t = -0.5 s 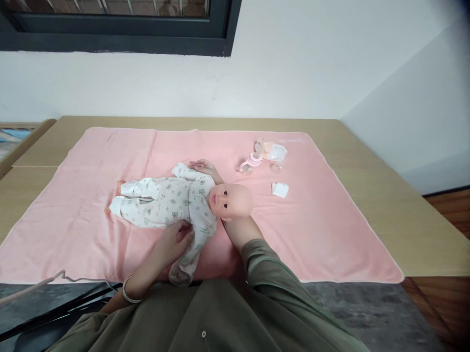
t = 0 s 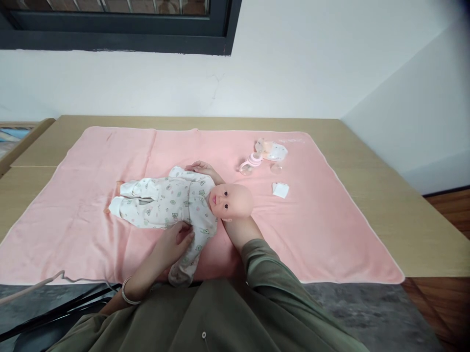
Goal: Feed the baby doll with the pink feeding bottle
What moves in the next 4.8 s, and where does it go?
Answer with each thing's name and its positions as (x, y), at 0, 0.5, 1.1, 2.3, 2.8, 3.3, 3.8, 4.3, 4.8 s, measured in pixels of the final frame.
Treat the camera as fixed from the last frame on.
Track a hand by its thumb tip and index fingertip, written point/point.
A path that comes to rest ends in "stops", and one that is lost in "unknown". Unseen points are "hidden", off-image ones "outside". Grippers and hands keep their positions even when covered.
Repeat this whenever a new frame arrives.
clear bottle cap: (276, 167) (276, 167) (276, 167) (276, 167) (276, 165) (283, 140) (262, 148) (259, 149) (258, 150)
left hand: (191, 233)/(191, 231) (199, 243)/(194, 229) (201, 242)/(195, 225) (188, 209)/(188, 213) stops

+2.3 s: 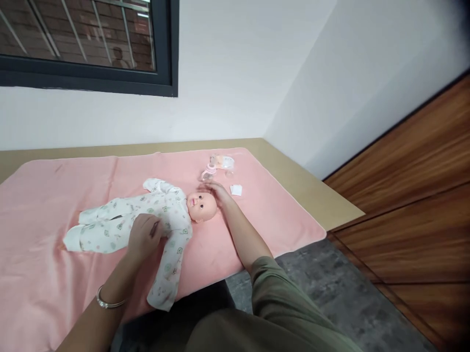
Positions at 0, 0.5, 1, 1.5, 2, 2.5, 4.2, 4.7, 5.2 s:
clear bottle cap: (230, 173) (230, 174) (227, 152) (215, 160) (213, 162) (213, 162) (218, 159) stops
pink feeding bottle with handles: (209, 174) (209, 174) (209, 174) (209, 174) (209, 174) (208, 171) (214, 165) stops
left hand: (160, 221)/(161, 226) (158, 223)/(161, 226) (159, 221)/(162, 224) (160, 221)/(161, 223) (160, 221)/(161, 223) (160, 220)/(162, 223) (161, 222)/(163, 224) (171, 232)/(174, 234) (165, 230)/(171, 230)
right hand: (205, 186)/(203, 183) (228, 173)/(231, 170) (223, 154)/(228, 146) (212, 169)/(210, 159) (206, 169)/(213, 159) (207, 169)/(213, 159) (213, 162)/(219, 154) (243, 144)/(247, 131) (216, 191)/(215, 188)

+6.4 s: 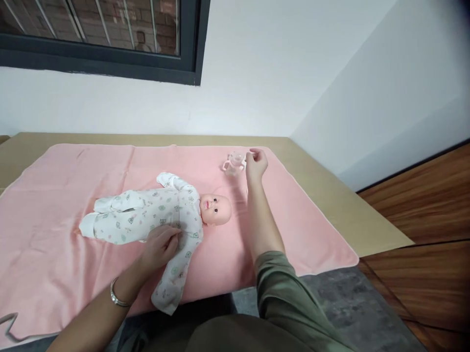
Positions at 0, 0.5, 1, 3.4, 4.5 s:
clear bottle cap: (238, 157) (238, 159) (238, 160) (253, 180) (253, 180)
right hand: (250, 156)/(249, 152) (232, 158)/(245, 152) (230, 162)/(242, 154) (249, 180)/(258, 176) (250, 185)/(266, 175)

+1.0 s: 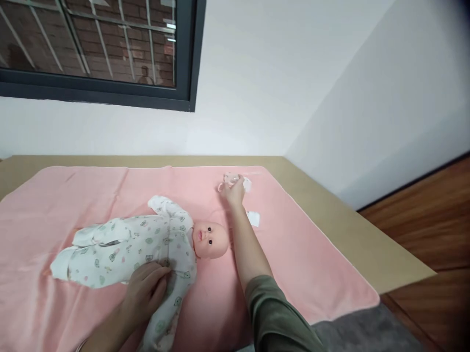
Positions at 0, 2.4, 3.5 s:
clear bottle cap: (233, 181) (250, 202) (250, 201)
right hand: (225, 183)/(237, 175) (246, 201)/(255, 197) (247, 207)/(263, 196)

